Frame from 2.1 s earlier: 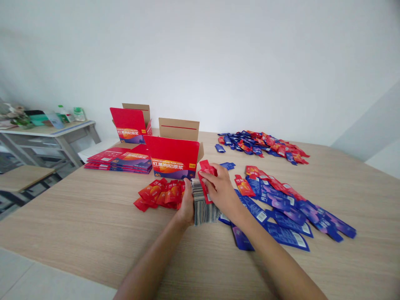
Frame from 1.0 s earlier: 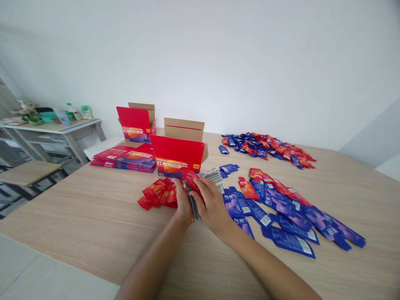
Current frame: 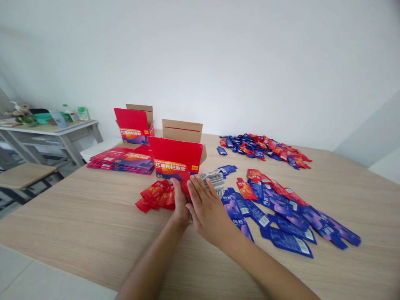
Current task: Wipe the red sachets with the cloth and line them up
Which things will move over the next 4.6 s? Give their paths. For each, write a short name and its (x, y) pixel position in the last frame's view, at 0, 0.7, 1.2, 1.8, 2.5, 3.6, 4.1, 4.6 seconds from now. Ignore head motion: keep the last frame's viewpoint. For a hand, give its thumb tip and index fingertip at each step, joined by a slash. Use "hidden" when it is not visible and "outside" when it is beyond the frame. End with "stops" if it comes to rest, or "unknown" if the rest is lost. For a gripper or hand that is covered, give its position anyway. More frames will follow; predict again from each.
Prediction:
grey striped cloth: (211, 185) (199, 184) (198, 196) (202, 192) (209, 202) (236, 254) (229, 227) (213, 200)
red sachet: (187, 185) (189, 190) (199, 184) (213, 214) (236, 162) (194, 192) (191, 194) (191, 194)
red sachet: (246, 190) (246, 190) (246, 190) (246, 190) (246, 190) (246, 190) (244, 186) (246, 181)
left hand: (172, 179)/(192, 171) (169, 177)/(194, 169) (175, 180)/(200, 174) (174, 180)/(202, 172) (194, 179)/(210, 183) (222, 229)/(233, 237) (217, 210)/(233, 216) (203, 185)/(216, 185)
right hand: (191, 205)/(186, 184) (201, 216)/(189, 195) (204, 211)/(193, 186) (226, 230)/(199, 220) (235, 168)/(232, 159) (187, 192)/(184, 190) (242, 189)/(243, 185) (242, 180)/(246, 182)

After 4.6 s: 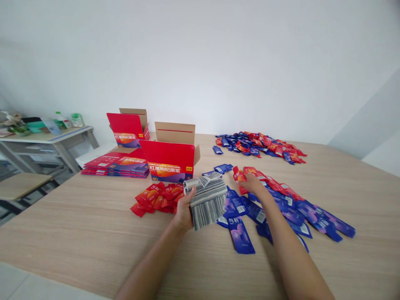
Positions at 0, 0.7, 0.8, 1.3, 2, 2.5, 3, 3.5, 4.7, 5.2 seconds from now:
grey striped cloth: (207, 201) (201, 185) (201, 184) (201, 183) (201, 182) (194, 181) (200, 184) (213, 214) (204, 214) (207, 213)
red sachet: (241, 179) (185, 190) (183, 190) (182, 204) (184, 205) (184, 211) (190, 214) (196, 218) (206, 200) (201, 186)
left hand: (196, 186)/(209, 185) (171, 181)/(194, 180) (168, 181)/(195, 179) (164, 182)/(189, 173) (167, 180)/(192, 174) (162, 179)/(189, 173) (171, 180)/(194, 175) (190, 185)/(208, 193) (212, 194)/(209, 186) (203, 185)/(205, 184)
right hand: (237, 179)/(241, 180) (180, 205)/(183, 184) (181, 208)/(182, 184) (179, 241)/(178, 184) (179, 234)/(178, 187) (178, 240)/(180, 194) (182, 206)/(181, 183) (192, 194)/(193, 183) (206, 178)/(206, 181) (200, 182)/(205, 176)

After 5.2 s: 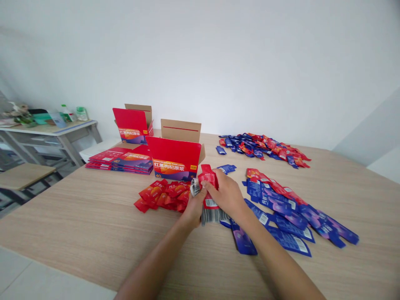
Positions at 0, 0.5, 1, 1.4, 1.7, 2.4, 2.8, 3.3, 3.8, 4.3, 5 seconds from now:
grey striped cloth: (211, 212) (212, 213) (210, 212) (196, 193) (205, 183) (194, 194) (192, 192) (189, 187) (197, 201) (195, 200) (210, 184)
red sachet: (209, 185) (213, 183) (211, 183) (199, 175) (187, 180) (202, 189) (196, 190) (196, 190) (202, 176) (201, 185) (188, 182)
left hand: (208, 184)/(209, 183) (207, 184)/(218, 184) (199, 182)/(217, 186) (179, 180)/(204, 174) (169, 181)/(196, 173) (168, 177)/(196, 169) (168, 177)/(197, 169) (170, 177)/(197, 170) (179, 177)/(204, 174) (173, 178)/(204, 174) (173, 180)/(194, 171)
right hand: (205, 181)/(210, 175) (210, 177)/(213, 173) (205, 178)/(212, 167) (189, 197)/(195, 173) (187, 199)/(188, 177) (213, 190)/(198, 178) (208, 199)/(190, 183) (197, 200)/(191, 186) (204, 187)/(196, 175) (203, 194)/(196, 184) (180, 215)/(187, 179)

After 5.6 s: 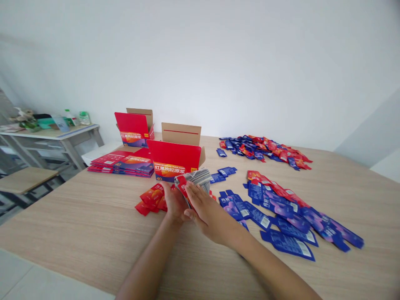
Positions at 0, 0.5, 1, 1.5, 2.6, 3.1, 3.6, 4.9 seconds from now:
grey striped cloth: (198, 182) (200, 192) (201, 198) (201, 186) (200, 201) (204, 200) (204, 199) (207, 206)
red sachet: (184, 187) (198, 197) (200, 205) (200, 206) (218, 203) (221, 174) (216, 174) (209, 173)
left hand: (165, 182)/(189, 171) (175, 181)/(202, 177) (178, 183)/(209, 180) (173, 181)/(203, 174) (172, 180)/(203, 176) (176, 179)/(205, 175) (176, 180)/(208, 176) (188, 181)/(215, 183)
right hand: (187, 212)/(183, 188) (189, 214)/(192, 186) (197, 219)/(192, 190) (202, 229)/(192, 199) (218, 199)/(203, 190) (237, 167)/(217, 159) (224, 172)/(214, 160) (210, 179)/(214, 172)

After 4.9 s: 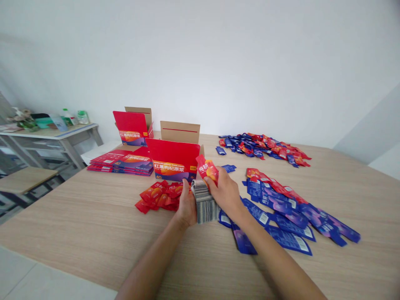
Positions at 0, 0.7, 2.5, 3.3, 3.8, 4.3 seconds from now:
grey striped cloth: (206, 203) (236, 252) (219, 213) (212, 200) (192, 193) (192, 191)
red sachet: (208, 171) (189, 197) (182, 192) stops
red sachet: (253, 174) (253, 174) (252, 188) (249, 175) (200, 176) (197, 189)
left hand: (187, 179)/(214, 181) (216, 221)/(231, 228) (200, 187)/(220, 190) (190, 179)/(211, 179) (175, 176)/(196, 175) (178, 177)/(200, 171)
right hand: (209, 176)/(213, 170) (187, 192)/(184, 187) (246, 185)/(253, 183) (249, 166)/(248, 166) (191, 215)/(190, 199) (188, 206)/(194, 177)

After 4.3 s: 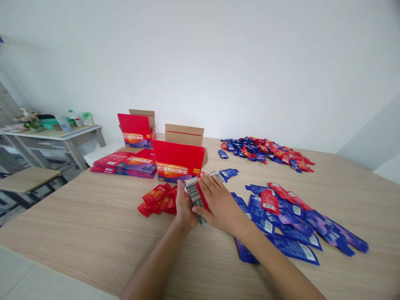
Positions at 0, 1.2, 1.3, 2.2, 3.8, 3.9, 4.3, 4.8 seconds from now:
grey striped cloth: (196, 195) (203, 188) (203, 186) (198, 207) (205, 209) (210, 212) (212, 216) (201, 207)
red sachet: (203, 193) (201, 214) (197, 213) (207, 209) (214, 185) (218, 183) (215, 186) (205, 188)
left hand: (182, 181)/(204, 175) (177, 179)/(204, 177) (175, 178)/(200, 175) (183, 184)/(207, 179) (188, 187)/(209, 181) (190, 188)/(211, 183) (190, 188)/(215, 181) (183, 183)/(208, 179)
right hand: (192, 210)/(198, 180) (191, 235)/(192, 199) (190, 229)/(189, 195) (196, 209)/(195, 185) (210, 183)/(207, 171) (214, 180)/(213, 167) (212, 182)/(207, 174) (202, 189)/(207, 173)

